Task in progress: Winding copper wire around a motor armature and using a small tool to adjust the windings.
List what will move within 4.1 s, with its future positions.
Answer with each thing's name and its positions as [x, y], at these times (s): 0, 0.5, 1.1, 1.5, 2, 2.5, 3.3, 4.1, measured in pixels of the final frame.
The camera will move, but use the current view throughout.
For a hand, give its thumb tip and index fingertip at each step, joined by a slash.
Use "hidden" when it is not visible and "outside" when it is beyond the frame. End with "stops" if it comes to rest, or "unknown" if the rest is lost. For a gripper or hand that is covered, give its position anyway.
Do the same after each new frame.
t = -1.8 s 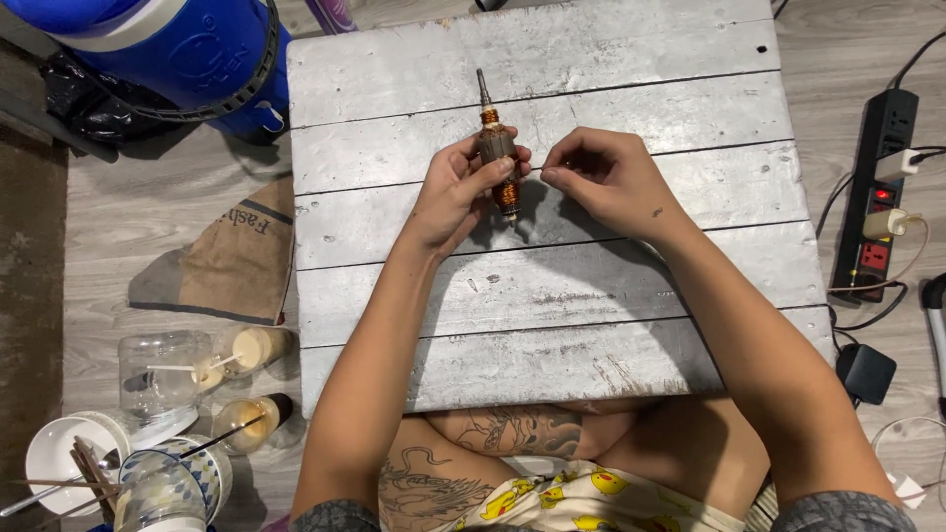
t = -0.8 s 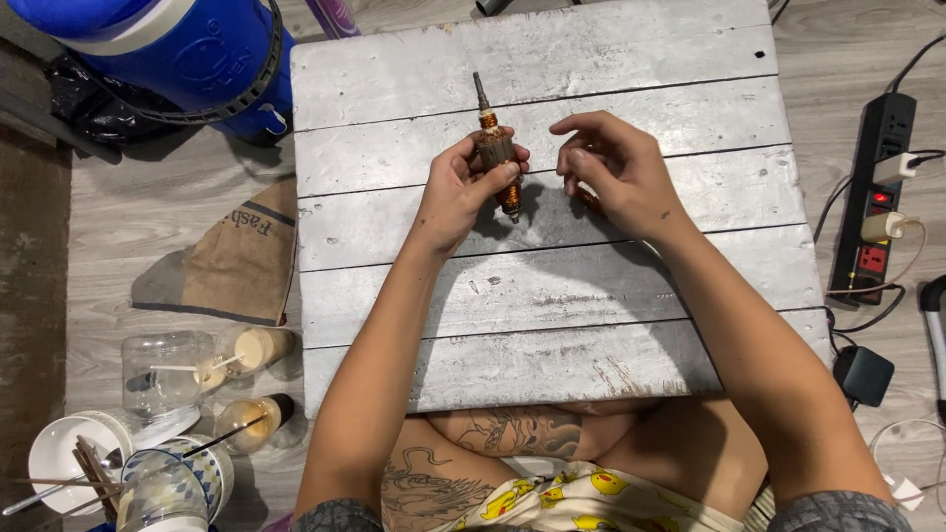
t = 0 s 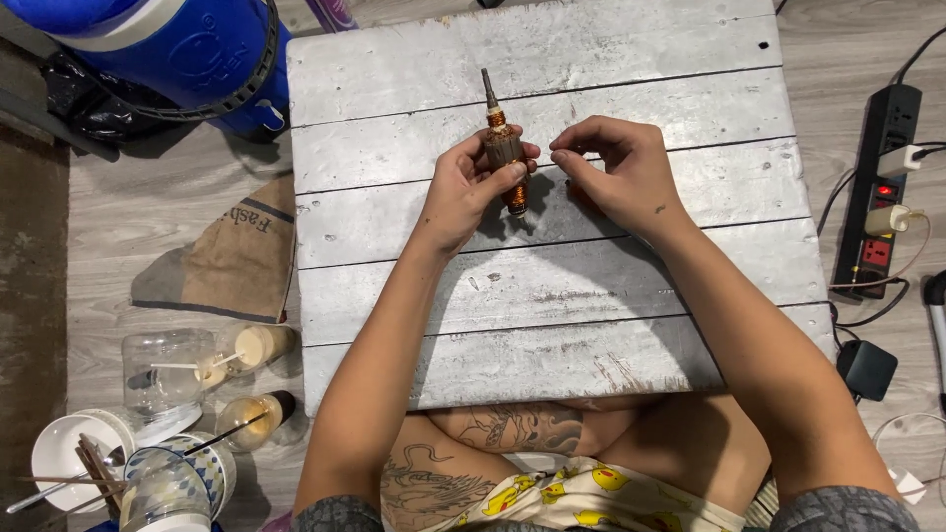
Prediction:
copper-wound motor armature: [504, 151] [510, 155] [510, 159] [505, 154] [505, 154] [489, 147] [503, 154] [519, 173]
left hand: [526, 170]/[520, 128] [529, 175]/[525, 133] [520, 170]/[528, 143] [518, 175]/[524, 139] [518, 176]/[522, 139] [502, 164]/[505, 131] [524, 169]/[516, 132] [531, 202]/[539, 165]
right hand: [555, 160]/[556, 151] [556, 165]/[557, 157] [552, 152]/[551, 155] [583, 141]/[574, 104] [573, 157]/[576, 152] [597, 121]/[603, 122] [552, 158]/[553, 148] [555, 187]/[569, 139]

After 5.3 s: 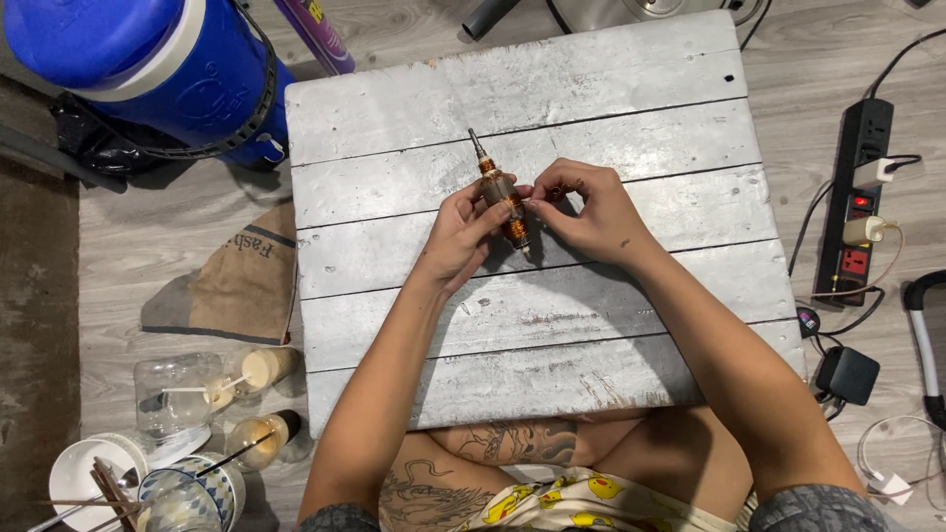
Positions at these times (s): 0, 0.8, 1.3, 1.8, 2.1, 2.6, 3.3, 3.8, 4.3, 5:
copper-wound motor armature: [500, 195] [501, 198] [511, 204] [503, 202] [502, 203] [511, 213] [502, 210] stops
left hand: [513, 210]/[515, 176] [520, 215]/[516, 188] [539, 225]/[536, 199] [530, 221]/[528, 192] [527, 216]/[527, 188] [534, 232]/[536, 208] [526, 223]/[528, 203] stops
right hand: [533, 205]/[533, 204] [523, 211]/[529, 209] [533, 229]/[535, 214] [538, 221]/[537, 200] [556, 204]/[556, 191] [568, 199]/[564, 197] [585, 195]/[577, 184] [584, 200]/[581, 204] [575, 214]/[569, 204] [582, 204]/[584, 208]

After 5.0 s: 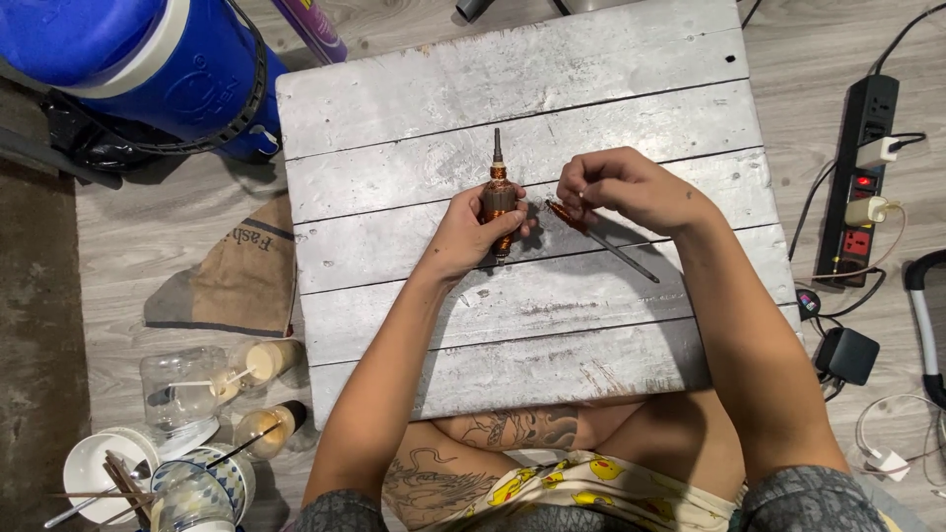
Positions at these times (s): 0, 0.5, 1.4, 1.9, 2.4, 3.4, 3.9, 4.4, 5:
right hand: [581, 195]/[583, 199] [563, 190]/[562, 219] [574, 157]/[560, 172] [581, 149]/[576, 186] [585, 200]/[583, 198] [564, 192]/[568, 175] [574, 174]/[576, 199] [577, 211]/[573, 207] [570, 198]/[568, 201]

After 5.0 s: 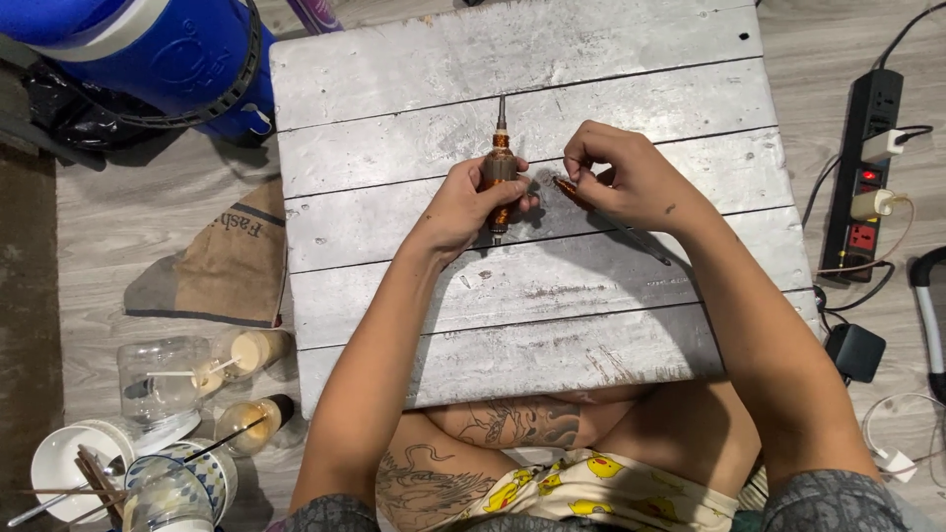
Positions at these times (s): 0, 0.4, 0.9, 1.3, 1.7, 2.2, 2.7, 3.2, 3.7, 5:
copper-wound motor armature: [500, 171] [481, 164] [457, 192] [454, 263] [467, 274] [467, 271] [489, 278] [495, 278] [495, 266] [508, 256]
thin metal tool wrapped with copper wire: [613, 223] [613, 223] [594, 162] [610, 155] [639, 202] stops
left hand: [523, 188]/[526, 169] [505, 173]/[508, 154] [485, 195]/[478, 169] [483, 251]/[456, 215] [485, 241]/[451, 215] [485, 240]/[473, 225] [396, 239]/[489, 219] [499, 251]/[507, 214] [501, 215]/[528, 184] [503, 203]/[488, 176]
right hand: [576, 174]/[575, 177] [566, 189]/[566, 147] [585, 160]/[585, 144] [606, 150]/[610, 129] [491, 302]/[492, 265] [489, 282]/[485, 242] [507, 282]/[503, 243] [516, 279]/[509, 245] [508, 274]/[503, 258] [510, 258]/[508, 252]

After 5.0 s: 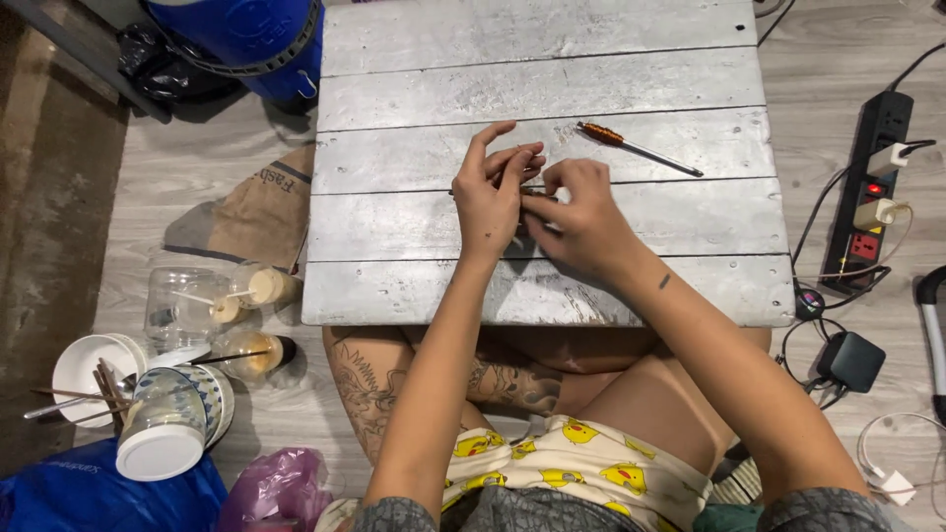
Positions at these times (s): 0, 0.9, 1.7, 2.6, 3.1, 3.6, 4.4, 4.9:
left hand: [524, 150]/[514, 123] [532, 173]/[506, 109] [543, 165]/[548, 149] [547, 164]/[555, 153] [541, 181]/[544, 146] [536, 175]/[526, 132] [546, 174]/[532, 138] [552, 177]/[527, 134]
right hand: [526, 211]/[524, 202] [548, 166]/[552, 165] [549, 157]/[540, 140] [558, 153]/[544, 130] [561, 162]/[545, 135] [560, 174]/[556, 170] [563, 170]/[562, 167] [565, 167]/[561, 162]

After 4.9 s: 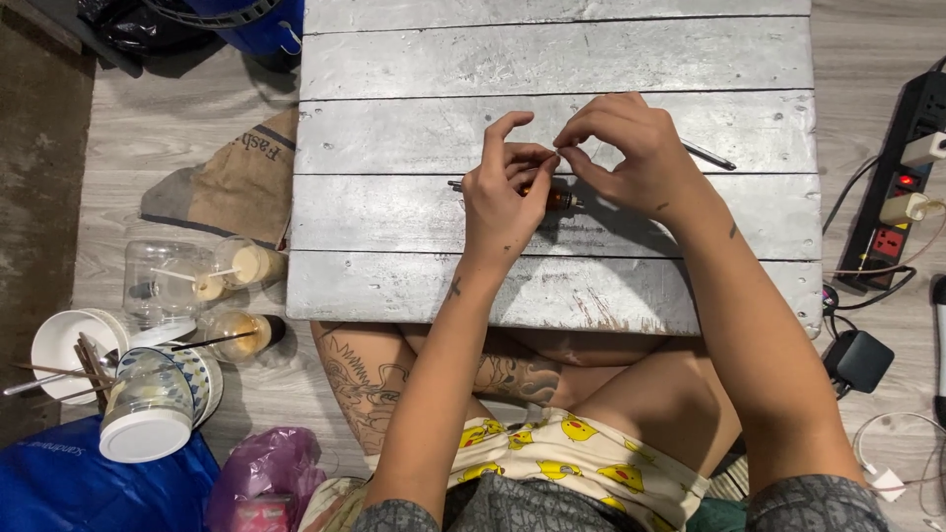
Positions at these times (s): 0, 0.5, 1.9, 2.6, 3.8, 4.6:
right hand: [569, 153]/[565, 148] [575, 149]/[569, 152] [582, 156]/[582, 158] [583, 107]/[584, 99] [556, 106]/[596, 134] [603, 116]/[580, 109]

